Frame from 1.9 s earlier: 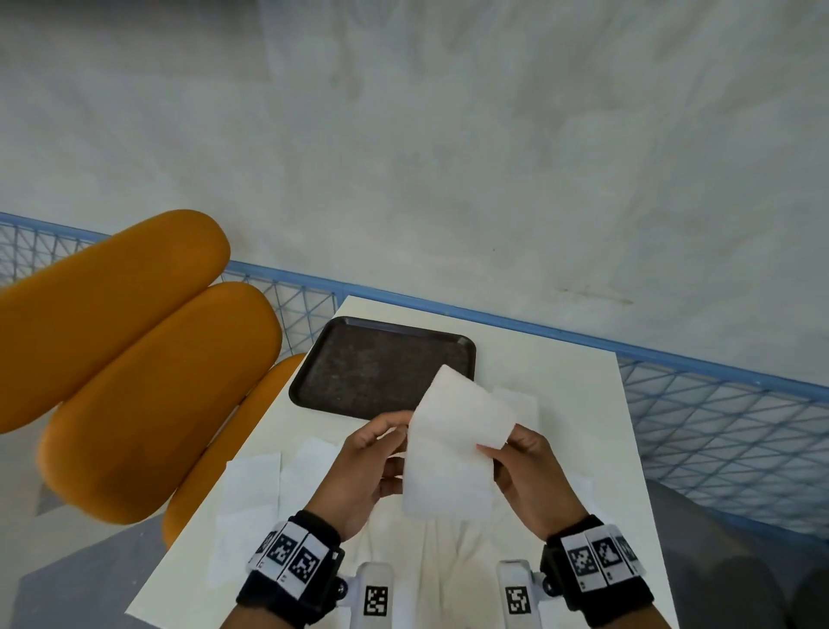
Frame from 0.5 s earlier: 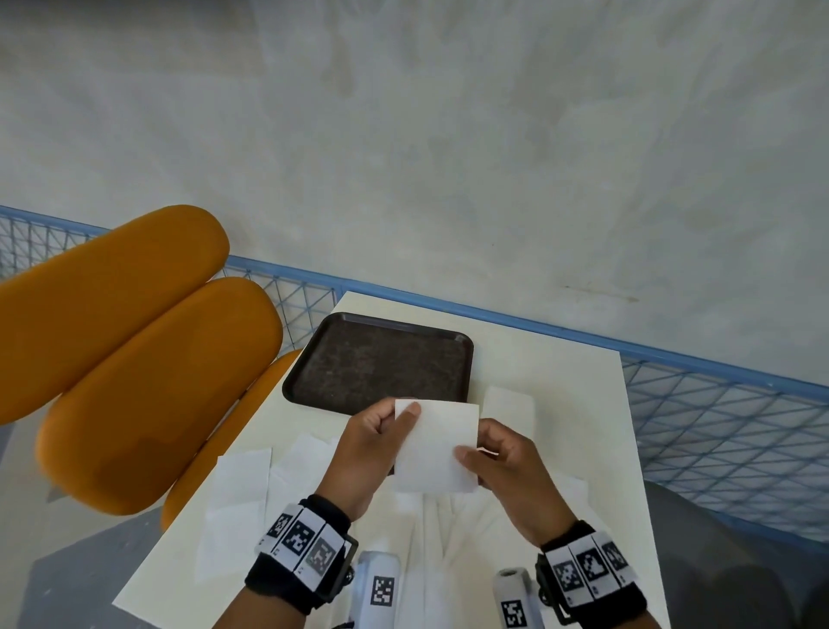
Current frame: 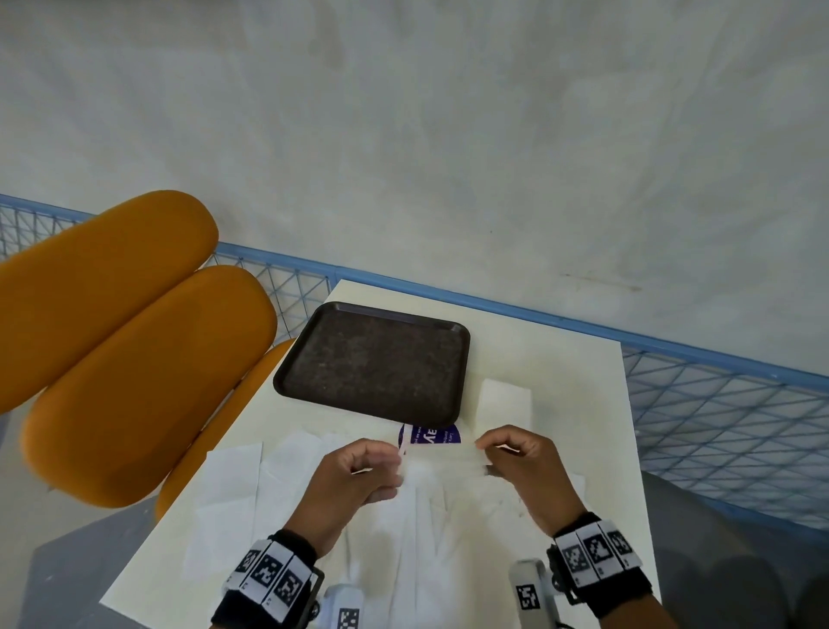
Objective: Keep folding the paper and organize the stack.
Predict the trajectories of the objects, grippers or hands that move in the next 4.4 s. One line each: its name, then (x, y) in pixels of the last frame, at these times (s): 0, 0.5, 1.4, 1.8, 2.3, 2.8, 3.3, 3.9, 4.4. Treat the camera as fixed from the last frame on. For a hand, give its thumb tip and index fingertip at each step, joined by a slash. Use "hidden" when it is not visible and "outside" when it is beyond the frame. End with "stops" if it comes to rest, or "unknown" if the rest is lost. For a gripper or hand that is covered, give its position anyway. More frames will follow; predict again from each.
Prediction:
white paper napkin: (444, 463) (468, 437) (499, 403) stops
white paper napkin: hidden (372, 565) (372, 565) (372, 565) (357, 540) (329, 495) (328, 518) (325, 513) (318, 510)

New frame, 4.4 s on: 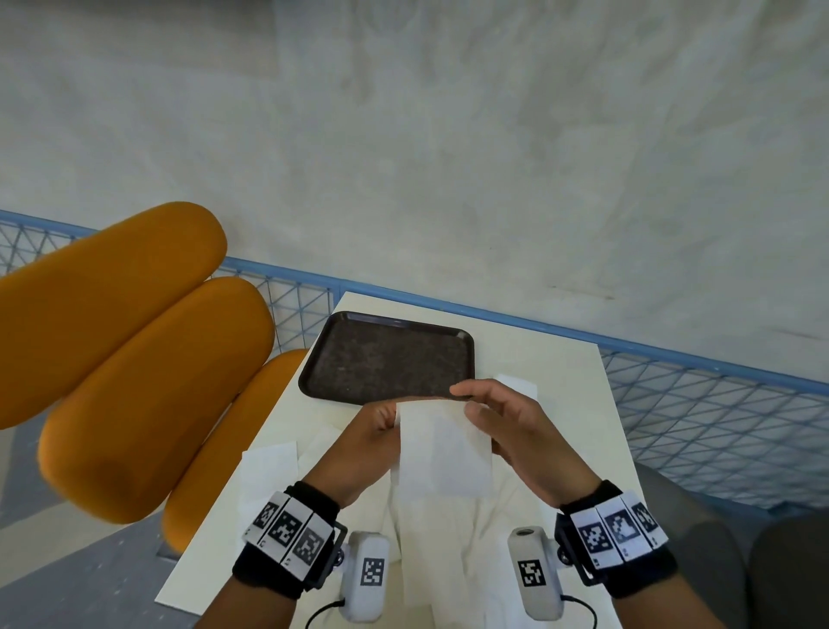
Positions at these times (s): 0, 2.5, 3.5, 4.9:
white paper napkin: (443, 450) hidden (519, 392) (519, 392)
white paper napkin: hidden (418, 539) (418, 539) (456, 441)

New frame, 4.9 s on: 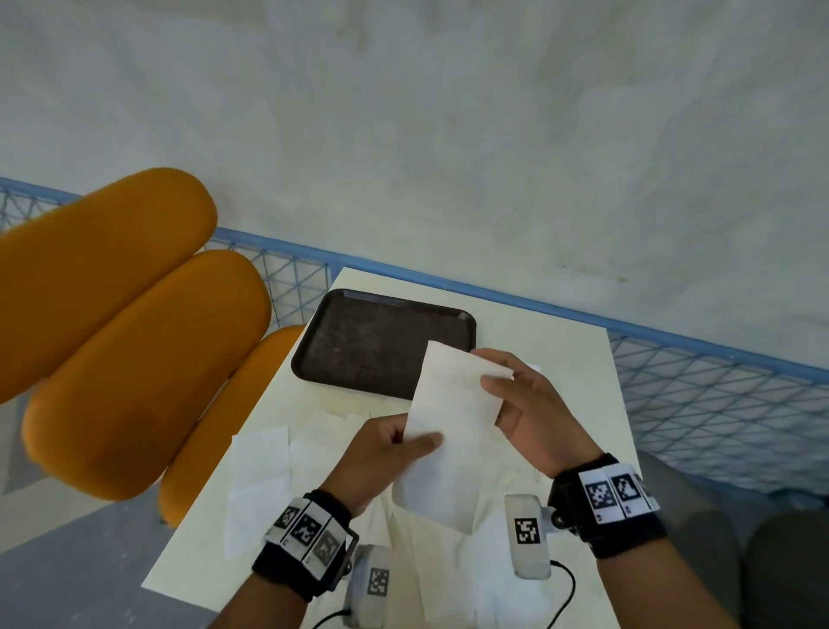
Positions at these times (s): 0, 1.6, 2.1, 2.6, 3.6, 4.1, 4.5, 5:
white paper napkin: (451, 434) (469, 419) (466, 422) (486, 407) (523, 377) stops
white paper napkin: hidden hidden hidden hidden hidden hidden (434, 533) (439, 492)
left hand: (439, 432)/(441, 434) (472, 383)/(479, 390) (437, 400)/(444, 398) unknown
right hand: (480, 380)/(470, 357) (526, 392)/(531, 409) (516, 410)/(519, 416) unknown

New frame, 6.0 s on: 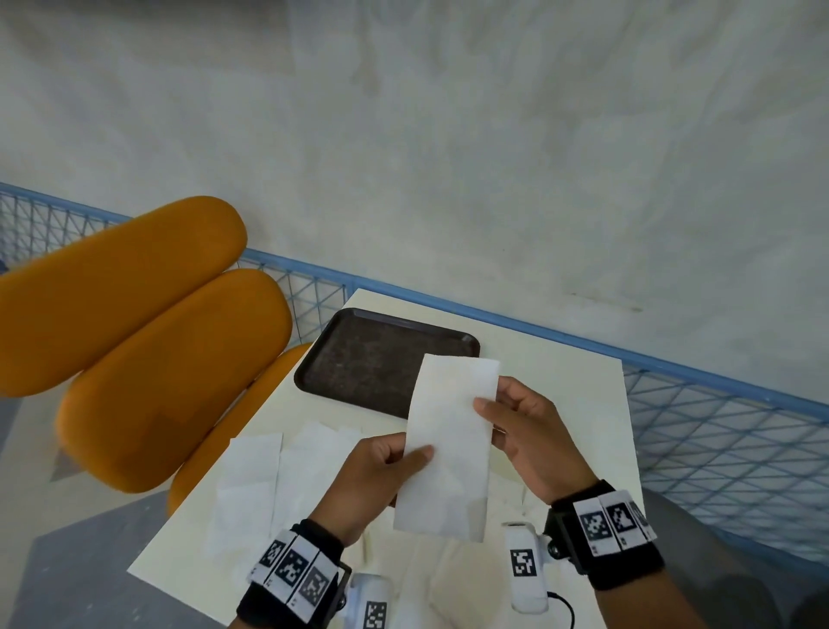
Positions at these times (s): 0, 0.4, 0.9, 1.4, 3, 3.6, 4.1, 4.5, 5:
white paper napkin: (448, 446) (446, 457) (441, 450) (433, 449) hidden hidden hidden (514, 409) (514, 409)
left hand: (432, 446)/(442, 453) (418, 426)/(445, 422) (419, 417)/(440, 409) (425, 403)/(428, 399) unknown
right hand: (480, 402)/(472, 384) (481, 430)/(461, 420) (464, 411)/(458, 397) (460, 413)/(453, 415) unknown

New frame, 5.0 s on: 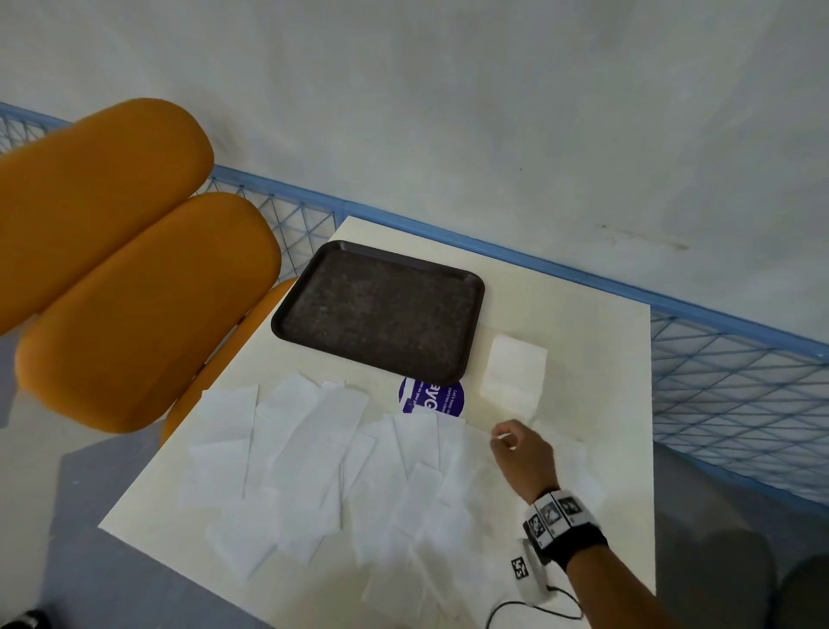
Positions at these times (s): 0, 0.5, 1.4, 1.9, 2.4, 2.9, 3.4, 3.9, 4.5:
white paper napkin: hidden hidden (490, 565) (480, 553) (487, 552) (482, 529) (455, 504) (445, 517) (422, 506)

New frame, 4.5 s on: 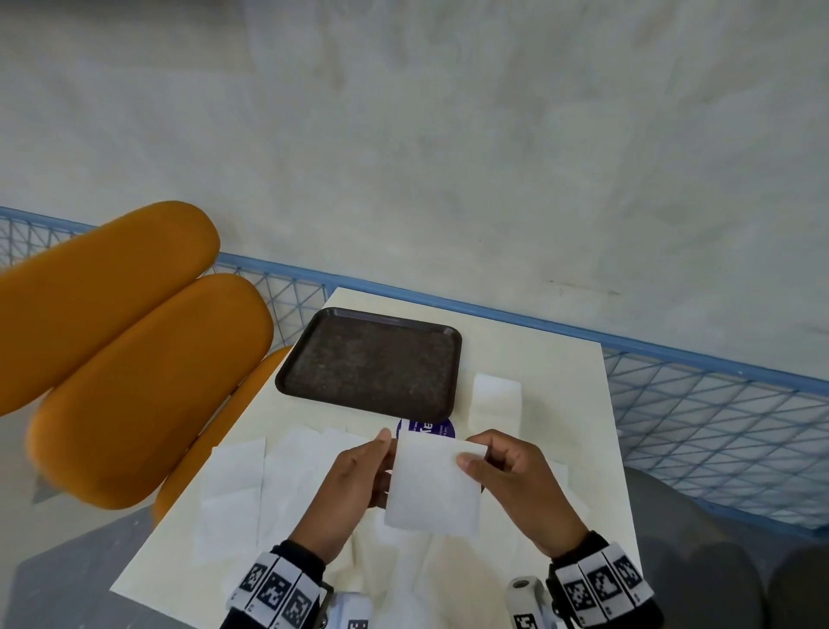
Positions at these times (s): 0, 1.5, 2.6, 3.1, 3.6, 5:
white paper napkin: (435, 482) hidden (495, 399) stops
white paper napkin: hidden hidden hidden (473, 544) hidden (459, 500)

